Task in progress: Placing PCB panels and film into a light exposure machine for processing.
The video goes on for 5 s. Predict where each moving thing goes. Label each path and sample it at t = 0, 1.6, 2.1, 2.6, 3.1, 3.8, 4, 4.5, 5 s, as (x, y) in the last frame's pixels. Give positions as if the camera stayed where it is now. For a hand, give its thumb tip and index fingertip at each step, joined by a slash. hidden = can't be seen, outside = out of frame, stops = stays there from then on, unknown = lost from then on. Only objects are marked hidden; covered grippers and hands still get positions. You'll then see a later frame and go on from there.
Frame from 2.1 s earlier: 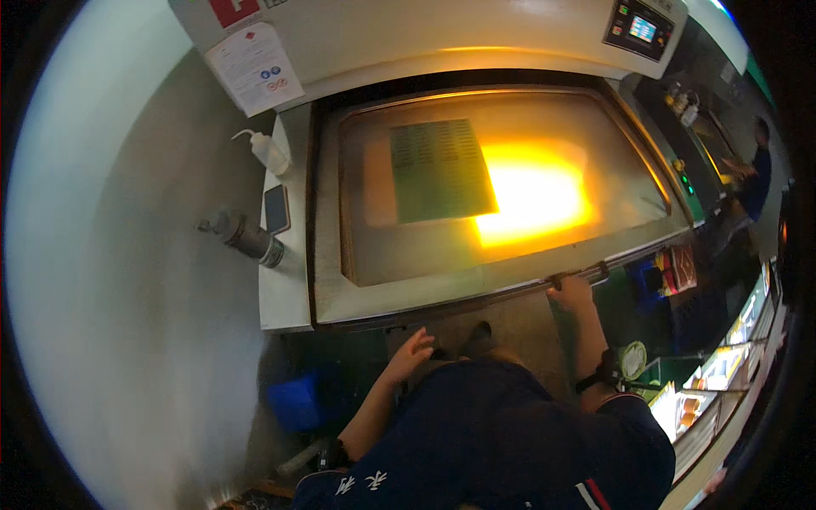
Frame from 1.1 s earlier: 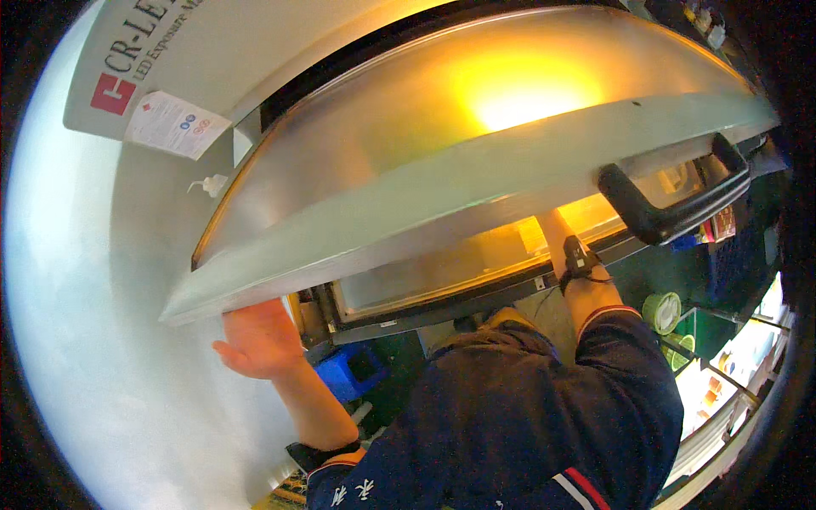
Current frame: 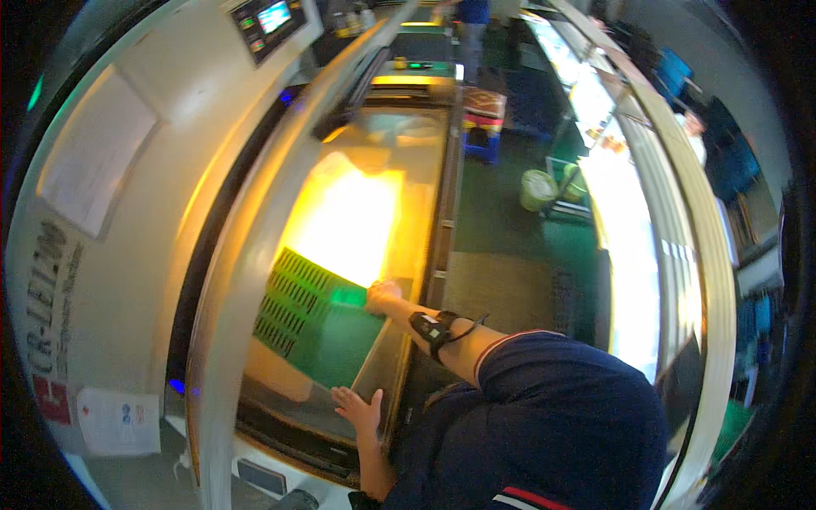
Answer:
exposure frame with clear hinged lid and black handle: (261, 210) (261, 210) (261, 210) (261, 210) (261, 210) (261, 210) (261, 210) (358, 214) (349, 258)
green PCB panel with dark slots: (316, 319) (664, 430) (681, 410) hidden hidden hidden hidden hidden hidden
green PCB panel with dark slots: hidden (711, 402) (481, 173) (328, 280) (316, 293) stops
large pale gray PCB panel: hidden (695, 153) (695, 153) (699, 161) (656, 149) (402, 187) (378, 188) (350, 188) (350, 188)
left hand: (381, 392)/(341, 386) (686, 372)/(682, 376) (473, 253)/(464, 234) (382, 287)/(383, 284) (386, 314)/(363, 311) (371, 278)/(325, 290) (389, 187)/(341, 180) (476, 217)/(461, 217) (494, 268)/(483, 282)
right hand: (372, 305)/(376, 296) (627, 421)/(615, 416) (593, 295)/(592, 288) (691, 186)/(691, 168) (675, 169)/(675, 162) (450, 197)/(430, 192) (424, 205)/(408, 197) (441, 211)/(428, 205) (505, 188)/(493, 184)

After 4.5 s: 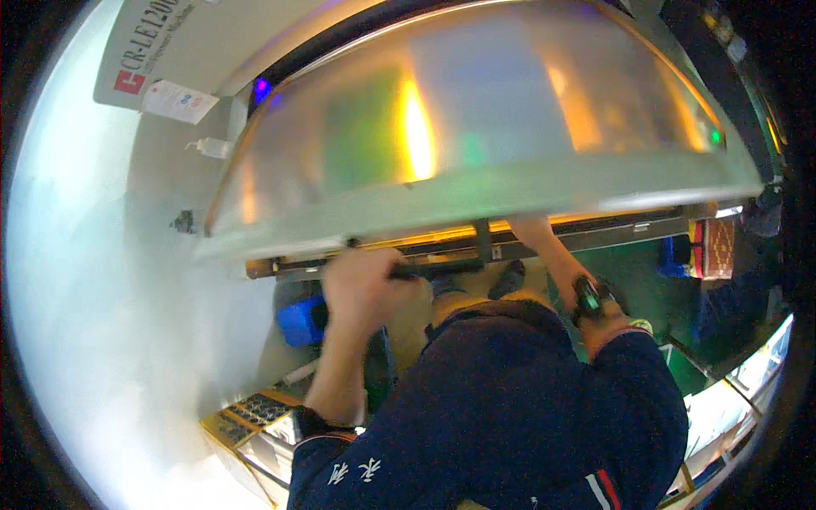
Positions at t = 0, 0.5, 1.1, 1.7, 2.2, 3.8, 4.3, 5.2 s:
exposure frame with clear hinged lid and black handle: (472, 127) (448, 142) (445, 150) stops
yellow squeegee with blue edge: hidden hidden hidden (544, 290) (589, 363) (348, 105) (358, 172) (412, 245)
left hand: (410, 280)/(397, 264) (467, 299)/(454, 291) (408, 276)/(405, 257) (395, 220)/(386, 191) (399, 212)/(389, 182) (317, 127)/(325, 107) (322, 190)/(331, 167) (360, 266)/(377, 236)
right hand: (506, 216)/(507, 197) (581, 280)/(581, 262) (544, 250)/(547, 241) (549, 301)/(550, 287) (546, 415)/(554, 405) (395, 102)/(378, 84) (399, 164)/(385, 147) (459, 242)/(446, 221)

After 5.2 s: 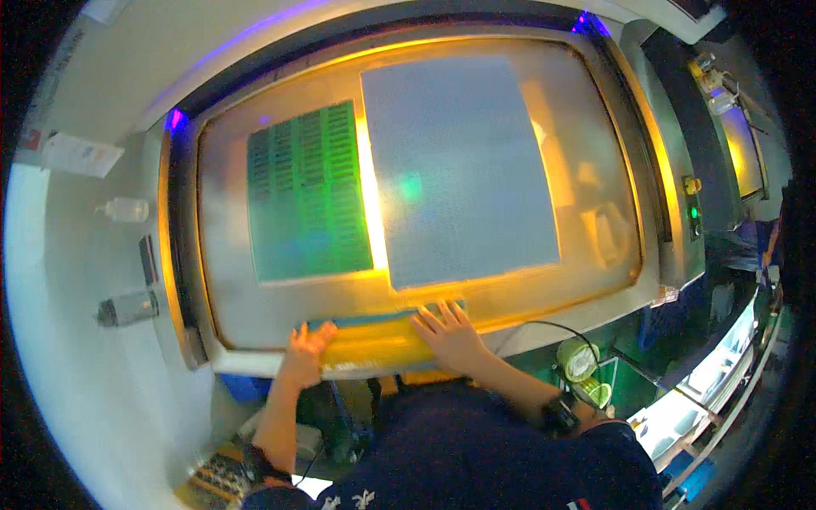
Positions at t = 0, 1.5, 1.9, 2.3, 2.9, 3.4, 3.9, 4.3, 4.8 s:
yellow squeegee with blue edge: (383, 342) (521, 294) (473, 63) (478, 152) (516, 305) (487, 226) (478, 54) (503, 117) (528, 283)
left hand: (323, 360)/(338, 327) (471, 312)/(484, 276) (422, 80)/(435, 55) (431, 178)/(443, 146) (446, 343)/(466, 307) (409, 258)/(430, 220) (417, 70)/(430, 46) (447, 144)/(455, 116) (473, 316)/(486, 280)
right hand: (436, 340)/(421, 318) (580, 288)/(564, 268) (528, 68)/(508, 46) (542, 158)/(522, 137) (672, 237)/(696, 228) (669, 230)/(697, 220) (674, 248)/(699, 233) (667, 239)/(694, 228) (668, 224)/(691, 214)

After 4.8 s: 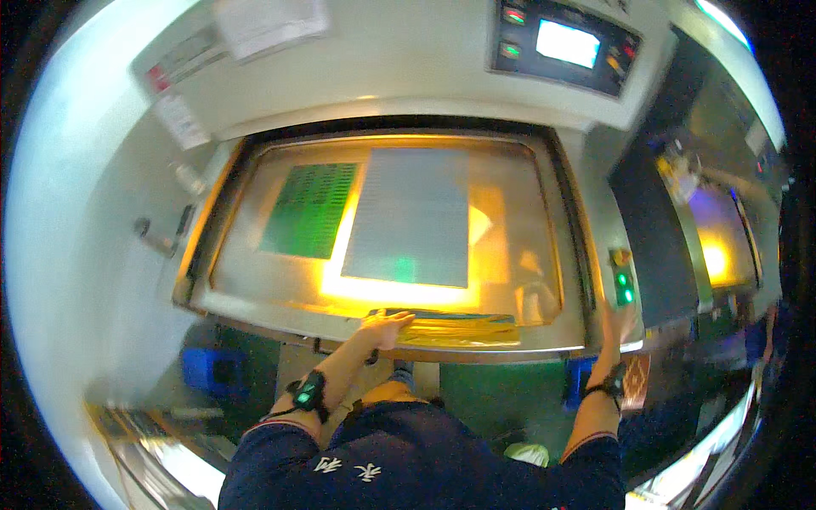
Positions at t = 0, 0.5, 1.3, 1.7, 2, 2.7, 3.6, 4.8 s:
exposure frame with clear hinged lid and black handle: hidden hidden (353, 143) (350, 222) (320, 262) (212, 203) (117, 393) (117, 393)
yellow squeegee with blue edge: (446, 329) (393, 331) (361, 319) (376, 330) stops
green PCB panel with fine dot pattern: hidden hidden hidden (234, 214) (234, 214) (234, 214) (304, 302) (211, 499)
left hand: (393, 341)/(412, 316) (364, 353)/(379, 331) (375, 307)/(380, 304) (315, 308)/(334, 309) (303, 335)/(314, 346) (268, 254)/(273, 246) (254, 285)/(258, 261) outside
right hand: (602, 303)/(631, 294) (486, 432)/(495, 418) (446, 429)/(455, 423) (431, 375)/(436, 366) (359, 367)/(357, 348) (328, 239)/(324, 236) (312, 350)/(320, 359) (217, 493)/(231, 485)

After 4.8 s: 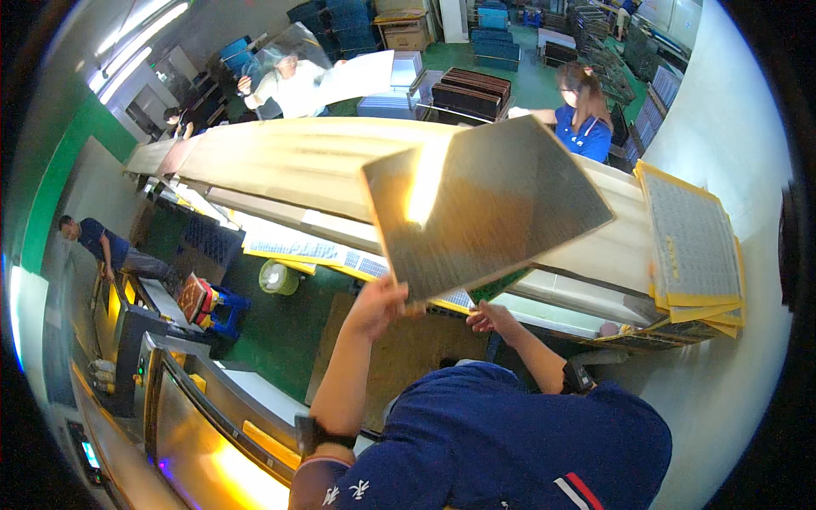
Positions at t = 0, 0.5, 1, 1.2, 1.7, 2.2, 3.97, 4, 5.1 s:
exposure frame with clear hinged lid and black handle: (108, 453) (108, 453) (108, 453) (108, 453) hidden outside (285, 509) stops
yellow squeegee with blue edge: (272, 444) (272, 444) hidden hidden hidden hidden hidden hidden (250, 460)
green PCB panel with fine dot pattern: (500, 283) (488, 266) hidden hidden hidden hidden hidden hidden hidden
dark brown PCB panel: (482, 207) (318, 297) outside outside outside outside stops
left hand: (405, 285)/(414, 275) (259, 376)/(267, 369) outside/(314, 507) outside outside (314, 504)/(324, 507) (303, 496)/(296, 509) (303, 496)/(295, 509) (281, 487)/(273, 497)
right hand: (483, 299)/(469, 314) (423, 359)/(424, 358) (357, 403)/(359, 399) (314, 427)/(314, 426) (124, 496)/(110, 495) (194, 463)/(187, 464) (285, 408)/(285, 411) (286, 408)/(285, 411) (214, 415)/(218, 432)

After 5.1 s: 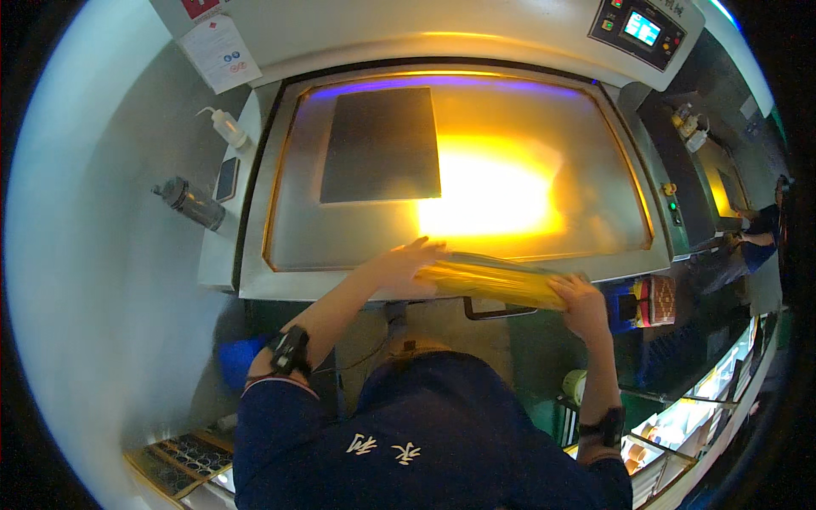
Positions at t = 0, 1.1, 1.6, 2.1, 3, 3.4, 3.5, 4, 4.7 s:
yellow squeegee with blue edge: (495, 280) (378, 87) (374, 140) (397, 256) (408, 90) (408, 114) (405, 128) (445, 285) hidden
left hand: (438, 277)/(444, 241) (335, 91)/(347, 78) (324, 153)/(339, 131) (334, 273)/(349, 250) (367, 95)/(381, 84) (359, 125)/(373, 107) (356, 140)/(370, 122) (378, 307)/(398, 279) (425, 327)/(422, 316)
right hand: (567, 302)/(553, 281) (427, 83)/(408, 72) (430, 147)/(411, 127) (454, 264)/(438, 239) (463, 89)/(444, 78) (459, 123)/(440, 107) (460, 135)/(442, 121) (503, 293)/(486, 272) (562, 357)/(559, 343)

